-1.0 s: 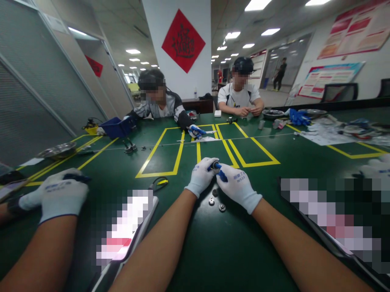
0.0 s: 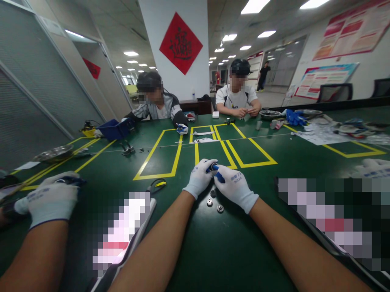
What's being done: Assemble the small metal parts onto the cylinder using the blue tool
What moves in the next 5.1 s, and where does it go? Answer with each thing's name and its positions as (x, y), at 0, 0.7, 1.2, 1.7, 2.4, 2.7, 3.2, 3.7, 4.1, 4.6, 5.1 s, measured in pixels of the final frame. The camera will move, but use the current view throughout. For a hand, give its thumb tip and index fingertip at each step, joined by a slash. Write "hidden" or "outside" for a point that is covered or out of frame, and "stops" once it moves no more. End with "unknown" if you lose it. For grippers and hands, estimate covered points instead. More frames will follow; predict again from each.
left hand: (215, 169)/(217, 162) (214, 169)/(217, 161) (216, 170)/(218, 161) (215, 170)/(217, 162) (215, 172)/(217, 162) (218, 173)/(216, 163) (214, 171)/(214, 169) (214, 171)/(218, 169) (214, 172)/(213, 170) stops
right hand: (217, 176)/(213, 170) (216, 176)/(213, 170) (217, 176)/(214, 170) (216, 178)/(213, 168) (217, 171)/(219, 172) (222, 168)/(223, 171) (221, 169)/(222, 169) (222, 170)/(222, 168) (220, 170)/(220, 168) (220, 168)/(218, 164) (216, 170)/(224, 159)

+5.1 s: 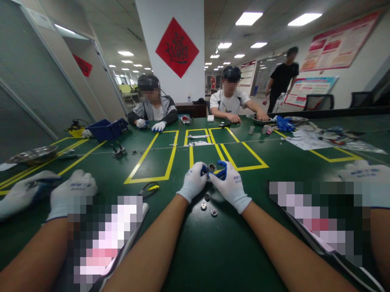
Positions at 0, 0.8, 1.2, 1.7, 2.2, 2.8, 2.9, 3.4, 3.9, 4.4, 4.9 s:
right hand: (210, 174)/(218, 163) (210, 175)/(214, 161) (223, 164)/(221, 164) (221, 166)/(218, 165) (218, 169)/(216, 160) (221, 169)/(216, 158) (220, 169)/(216, 159) (209, 176)/(212, 161) (216, 169)/(217, 163) (220, 168)/(218, 166) (209, 178)/(209, 165)

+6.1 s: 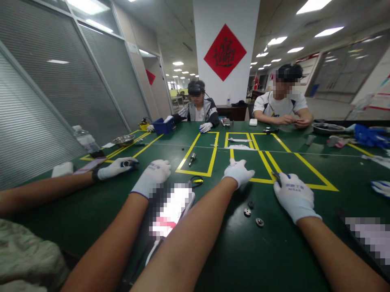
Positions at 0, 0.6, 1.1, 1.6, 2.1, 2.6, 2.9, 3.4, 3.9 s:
metal cylinder with shaft: (276, 177) (273, 176) (278, 175) (291, 177) (293, 176) (302, 181) stops
metal cylinder with shaft: (193, 158) hidden hidden (236, 165) (235, 164) (238, 164) (237, 164) (252, 173) (255, 173)
small dark metal disc: (250, 204) (250, 204) (250, 204) (250, 204) (250, 204) (251, 202) (251, 196) hidden hidden
left hand: (254, 170)/(243, 160) (197, 154)/(191, 152) unknown
right hand: (275, 180)/(278, 177) (275, 180)/(278, 179) (277, 179)/(281, 177) (292, 180)/(299, 181) (285, 174)/(296, 169) (253, 201)/(250, 201) (255, 196)/(252, 196) (264, 180)/(262, 180) (263, 178)/(259, 177)

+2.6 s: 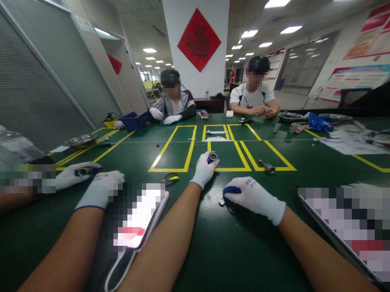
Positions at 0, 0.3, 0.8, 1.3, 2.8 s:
metal cylinder with shaft: (213, 157) (212, 157) (226, 164) stops
left hand: (218, 161)/(215, 154) (219, 160)/(215, 155) (230, 170)/(229, 160) (231, 171)/(230, 161) (229, 168)/(230, 160)
right hand: (225, 192)/(224, 193) (229, 187)/(227, 187) (236, 171)/(234, 171) (235, 168)/(232, 168) (233, 172)/(226, 165)

